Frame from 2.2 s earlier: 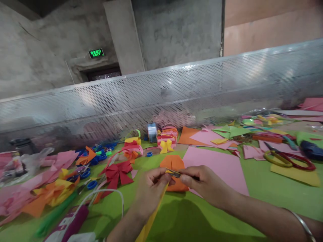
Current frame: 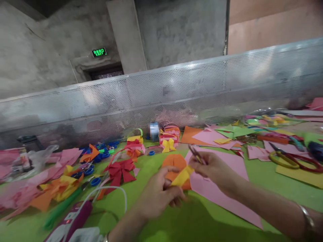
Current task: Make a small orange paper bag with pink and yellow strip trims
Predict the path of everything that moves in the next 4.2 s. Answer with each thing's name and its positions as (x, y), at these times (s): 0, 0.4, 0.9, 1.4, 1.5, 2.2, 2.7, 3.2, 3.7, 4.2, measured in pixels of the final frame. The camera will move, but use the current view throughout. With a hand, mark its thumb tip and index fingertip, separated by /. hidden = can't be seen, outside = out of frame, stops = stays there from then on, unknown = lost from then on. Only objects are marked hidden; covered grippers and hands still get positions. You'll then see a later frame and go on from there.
yellow paper strip: (180, 179) (172, 173) (160, 210) (175, 198) (178, 193) (175, 170) (175, 167) (166, 185) (161, 205) (149, 216)
small thread snips: (197, 156) (191, 164) (182, 173) (210, 154) (222, 156) stops
blue hot glue gun: (316, 151) (316, 151) (316, 151) (316, 151) (316, 151) (316, 151) (316, 151) (316, 151) (295, 112) hidden
left hand: (184, 193)/(179, 175) (164, 166)/(169, 167) (175, 176)/(177, 187) (164, 168)/(164, 170) (166, 168)/(166, 170) (164, 161)/(166, 160) (167, 163)/(168, 164) (177, 172)/(171, 180) (177, 181)/(179, 189) (170, 185)/(174, 182)
right hand: (188, 165)/(195, 169) (186, 173)/(196, 174) (180, 168)/(184, 184) (202, 149)/(202, 152) (190, 162)/(190, 168) (184, 176)/(191, 190) (181, 173)/(184, 181) unknown

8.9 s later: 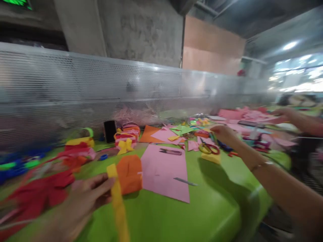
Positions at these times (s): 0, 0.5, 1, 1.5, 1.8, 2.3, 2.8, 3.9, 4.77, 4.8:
yellow paper strip: (118, 205) (139, 172) (151, 167) (148, 174) (146, 177) (146, 182) (145, 186) (140, 194) (170, 173) (169, 172)
blue hot glue gun: (222, 143) (223, 149) stops
orange folded paper bag: (129, 175) (129, 175) (128, 177) (125, 177) (125, 176) (127, 178) (126, 181) (117, 178) stops
left hand: (121, 182)/(116, 184) (120, 181)/(116, 169) (133, 200)/(132, 177) (130, 195)/(130, 176) (130, 195)/(130, 176) (132, 197)/(132, 177) (138, 201)/(134, 178) (132, 200)/(135, 184) (130, 202)/(138, 182) (130, 202)/(139, 182)
right hand: (206, 132)/(207, 132) (131, 168)/(129, 170) (152, 168)/(157, 171) (150, 170)/(159, 174) (149, 173)/(159, 176) (148, 178)/(155, 182) (147, 182)/(153, 188) (144, 191)/(142, 198) (142, 197)/(144, 203) (142, 198)/(145, 203)

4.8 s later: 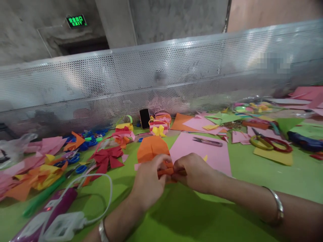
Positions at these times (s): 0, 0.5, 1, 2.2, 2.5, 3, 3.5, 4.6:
yellow paper strip: (205, 159) hidden hidden (166, 148) (172, 152) (195, 205) (191, 204) (174, 175)
orange folded paper bag: (154, 155) (161, 141) (162, 146) (171, 203) (175, 208) (169, 211) (166, 210) (153, 192)
left hand: (165, 176)/(172, 162) (157, 153)/(147, 142) (167, 164)/(161, 155) unknown
right hand: (176, 176)/(178, 181) (180, 157)/(186, 164) (176, 165)/(183, 163) (179, 174)/(177, 171) (175, 179)/(172, 173) (181, 174)/(172, 178) (168, 169)/(172, 172) (172, 183)/(185, 184)

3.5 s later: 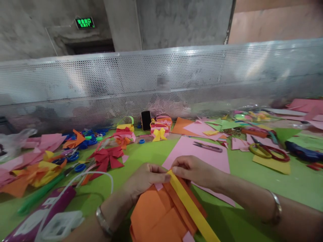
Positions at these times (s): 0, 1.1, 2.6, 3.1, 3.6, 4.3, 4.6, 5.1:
yellow paper strip: (192, 207) (175, 177) (173, 173) (160, 171) (147, 169) (150, 180) stops
small thread snips: (208, 147) (208, 147) (208, 147) (208, 147) (208, 147) (197, 139) (178, 156) (180, 157)
orange folded paper bag: (167, 212) (154, 193) (156, 191) (160, 190) (164, 189) (169, 199) (171, 191) (172, 194)
left hand: (174, 178)/(170, 182) (162, 161)/(156, 164) (170, 174)/(170, 158) unknown
right hand: (170, 171)/(173, 175) (173, 185)/(186, 186) (174, 181)/(176, 183) (183, 156)/(178, 152) unknown

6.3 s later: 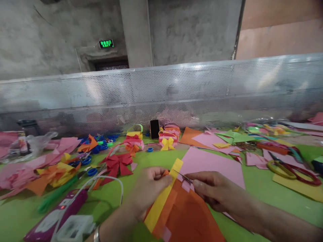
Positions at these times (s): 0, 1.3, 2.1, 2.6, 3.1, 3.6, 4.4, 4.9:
yellow paper strip: (164, 194) (167, 200) (160, 189) (171, 193) (181, 197) stops
small thread snips: (185, 177) (186, 180) (207, 155) stops
blue hot glue gun: (318, 166) (318, 166) (318, 166) (318, 166) outside (205, 179) (195, 179) (195, 179)
orange folded paper bag: (184, 214) (186, 216) (183, 198) (170, 191) (159, 186) stops
left hand: (178, 178)/(176, 182) (183, 181)/(181, 182) (168, 166)/(166, 168) unknown
right hand: (188, 181)/(183, 187) (189, 182)/(184, 191) (193, 170)/(189, 157) unknown

